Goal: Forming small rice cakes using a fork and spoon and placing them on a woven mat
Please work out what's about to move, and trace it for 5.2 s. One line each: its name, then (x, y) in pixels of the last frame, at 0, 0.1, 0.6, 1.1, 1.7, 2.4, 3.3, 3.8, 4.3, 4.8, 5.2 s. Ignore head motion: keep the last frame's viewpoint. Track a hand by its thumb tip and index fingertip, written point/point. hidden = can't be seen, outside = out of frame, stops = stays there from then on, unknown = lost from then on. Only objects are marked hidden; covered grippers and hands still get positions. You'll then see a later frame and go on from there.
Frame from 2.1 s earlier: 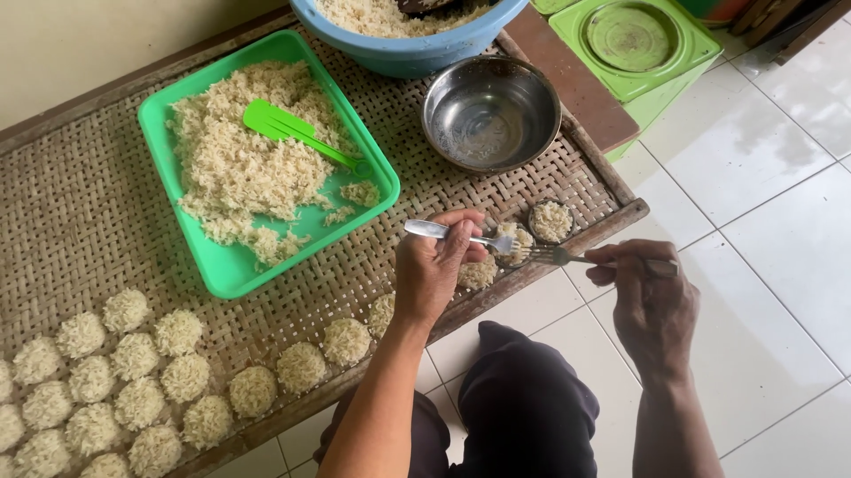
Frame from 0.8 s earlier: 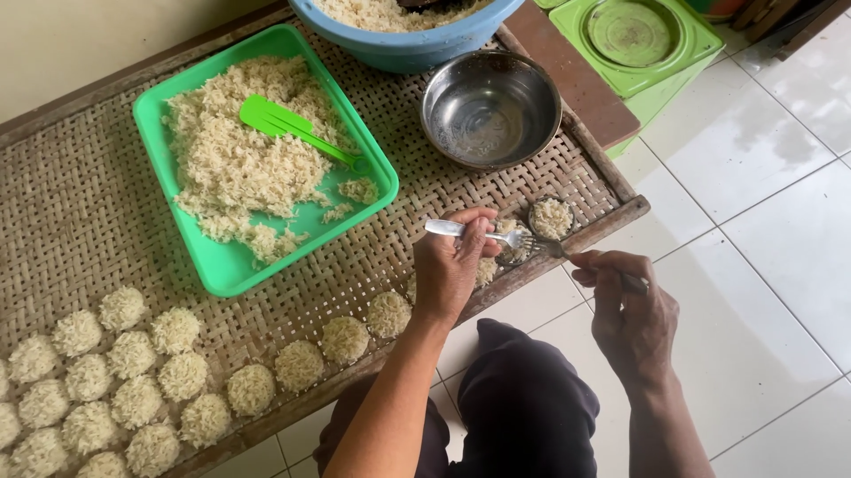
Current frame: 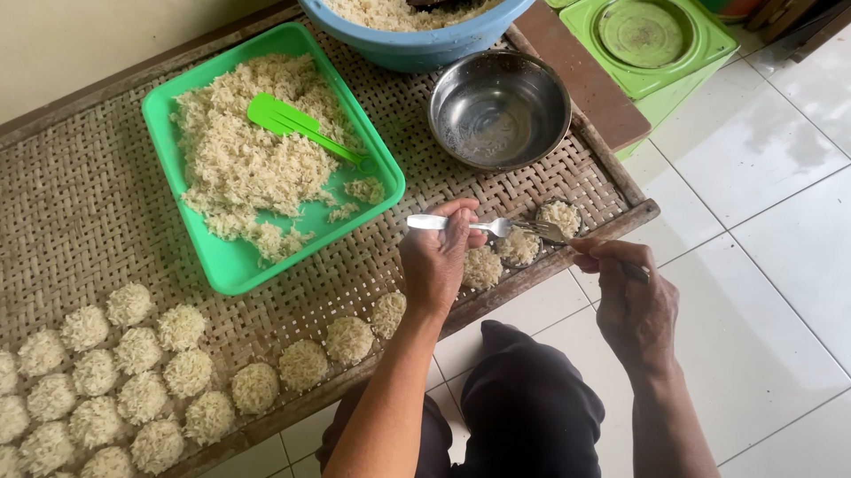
shiny silver fork: (463, 224) (462, 224) (448, 227) (464, 229) (459, 226) (469, 222) (443, 218) (459, 226) (463, 222) (474, 225) (473, 221)
darker metal fork: (582, 248) (584, 248) (593, 252) (593, 250) (587, 245) (598, 240) (585, 242) (594, 251) (583, 239) (587, 245) (601, 242)
left hand: (462, 213)/(473, 206) (462, 211)/(474, 206) (456, 215)/(465, 207) (468, 218)/(474, 211) (460, 214)/(471, 208) (472, 210)/(479, 203) (445, 204)/(452, 197) (463, 214)/(471, 206) (464, 212)/(471, 201) (472, 213)/(479, 203) (475, 209)/(482, 201)
right hand: (603, 253)/(589, 251) (604, 256)/(590, 253) (618, 252)/(603, 253) (620, 256)/(613, 250) (610, 245)/(594, 245) (613, 244)/(612, 239) (614, 243)/(596, 240) (619, 250)/(614, 245) (599, 238)/(598, 236) (607, 244)/(604, 241) (626, 241)/(625, 237)

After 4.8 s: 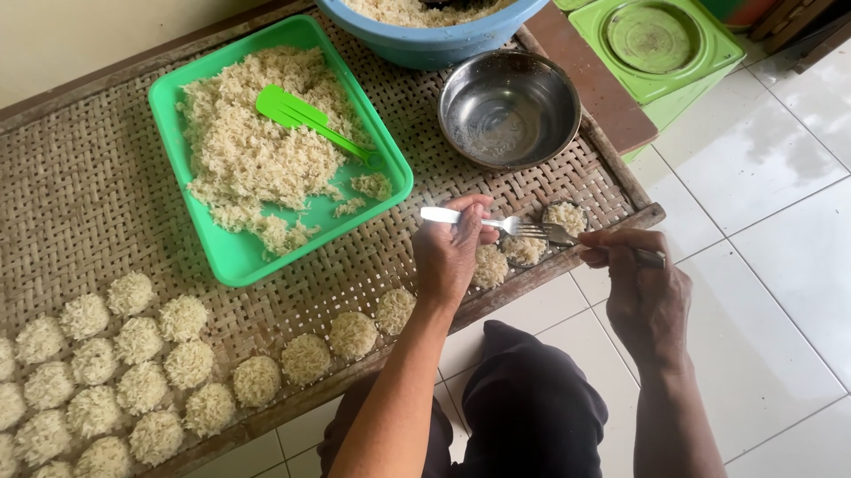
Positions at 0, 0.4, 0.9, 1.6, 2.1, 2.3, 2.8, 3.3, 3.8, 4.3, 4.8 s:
shiny silver fork: (481, 222) (481, 218) (474, 223) (482, 235) (449, 218) (450, 220) (470, 229) (456, 224) (462, 225) (471, 226) (476, 235)
darker metal fork: (594, 244) (608, 243) (604, 246) (607, 265) (591, 263) (570, 257) (585, 249) (585, 249) (591, 247) (585, 249) (596, 255)
left hand: (480, 210)/(487, 201) (484, 206)/(490, 198) (478, 211)/(485, 206) (489, 221)/(495, 216) (453, 203)/(462, 196) (454, 205)/(462, 197) (472, 215)/(479, 210) (462, 212)/(469, 204) (464, 212)/(473, 207) (470, 213)/(478, 208) (480, 222)/(488, 218)
right hand: (614, 244)/(612, 241) (633, 241)/(632, 237) (630, 247)/(628, 244) (637, 268)/(616, 265) (619, 268)/(601, 261) (592, 260)/(579, 256) (609, 248)/(606, 243) (608, 248)/(605, 245) (611, 249)/(594, 244) (601, 251)/(583, 245) (624, 255)/(620, 251)

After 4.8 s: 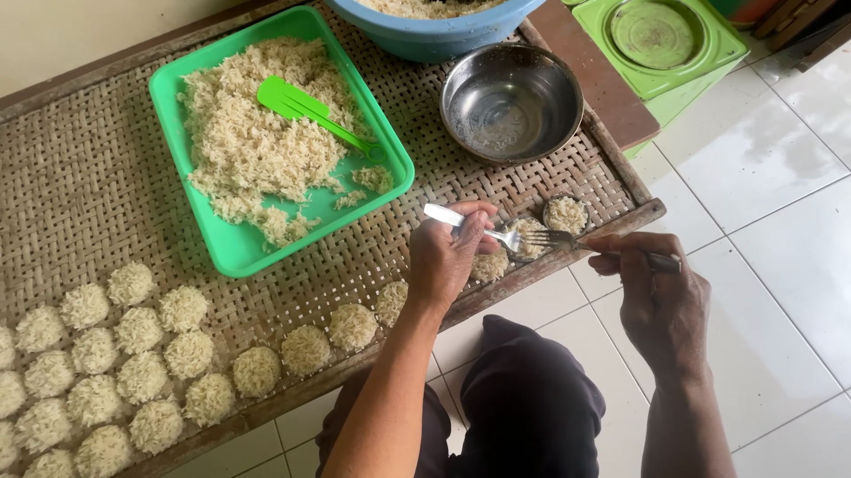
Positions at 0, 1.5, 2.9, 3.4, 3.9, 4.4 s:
shiny silver fork: (479, 230) (429, 202) (470, 225) stops
darker metal fork: (598, 250) (546, 216) (572, 235) (578, 236) (579, 236) (590, 236)
left hand: (483, 216)/(491, 212) (430, 189)/(438, 179) (469, 211)/(478, 207) (471, 210)/(481, 205) (466, 212)/(476, 208) (473, 210)/(481, 205)
right hand: (627, 250)/(623, 245) (560, 206)/(548, 202) (593, 227)/(568, 226) (598, 232)/(578, 225) (603, 232)/(583, 227) (617, 231)/(605, 229)

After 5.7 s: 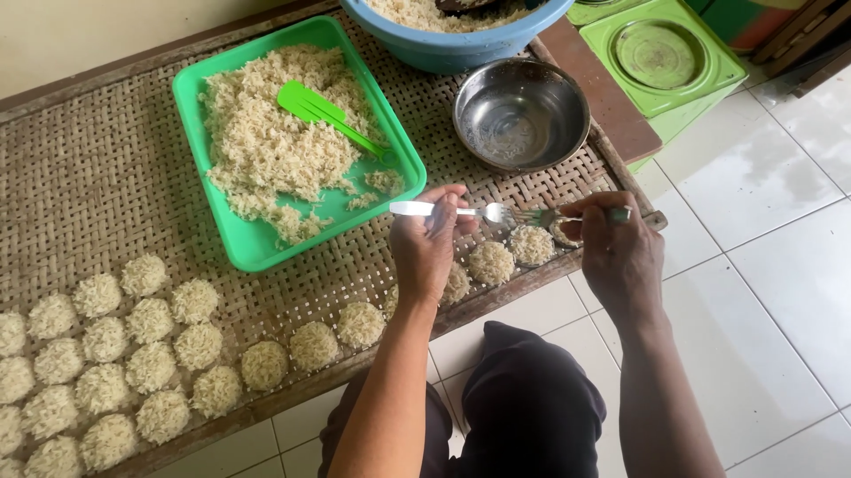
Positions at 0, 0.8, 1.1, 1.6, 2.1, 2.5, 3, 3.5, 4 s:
shiny silver fork: (452, 211) (452, 210) (453, 210) (450, 211) (454, 212) (454, 211) (457, 213) (458, 214) (474, 225)
darker metal fork: (574, 216) (565, 253) (573, 250) (578, 270) (560, 275) (585, 268) (574, 263) (597, 263) (582, 251)
left hand: (454, 198)/(461, 190) (453, 197)/(461, 191) (453, 197)/(459, 190) (457, 201)/(460, 190) (461, 201)/(464, 191) (459, 202)/(462, 190) (462, 200)/(468, 192) (461, 200)/(469, 194) (478, 212)/(485, 207)
right hand: (591, 210)/(576, 206) (577, 248)/(562, 245) (587, 249)/(573, 242) (589, 273)/(593, 266) (562, 284)/(561, 271) (598, 273)/(598, 266) (590, 265)/(579, 262) (617, 264)/(606, 259) (601, 252)/(597, 248)

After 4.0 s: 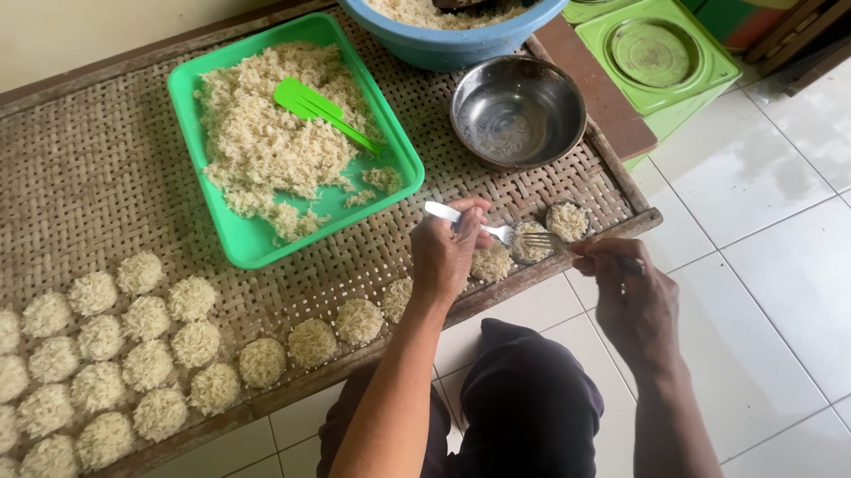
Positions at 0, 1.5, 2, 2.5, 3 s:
shiny silver fork: (475, 224) (470, 72) (457, 69) (428, 67) (248, 99)
darker metal fork: (582, 251) (520, 100) (480, 93) (449, 86) (238, 105)
left hand: (479, 212)/(486, 207) (481, 58)/(490, 52) (469, 47)/(478, 53) (440, 54)/(452, 56) (221, 85)/(228, 68)
right hand: (601, 252)/(597, 247) (517, 112)/(512, 108) (539, 104)/(527, 103) (555, 92)/(530, 87) (523, 117)/(497, 95)

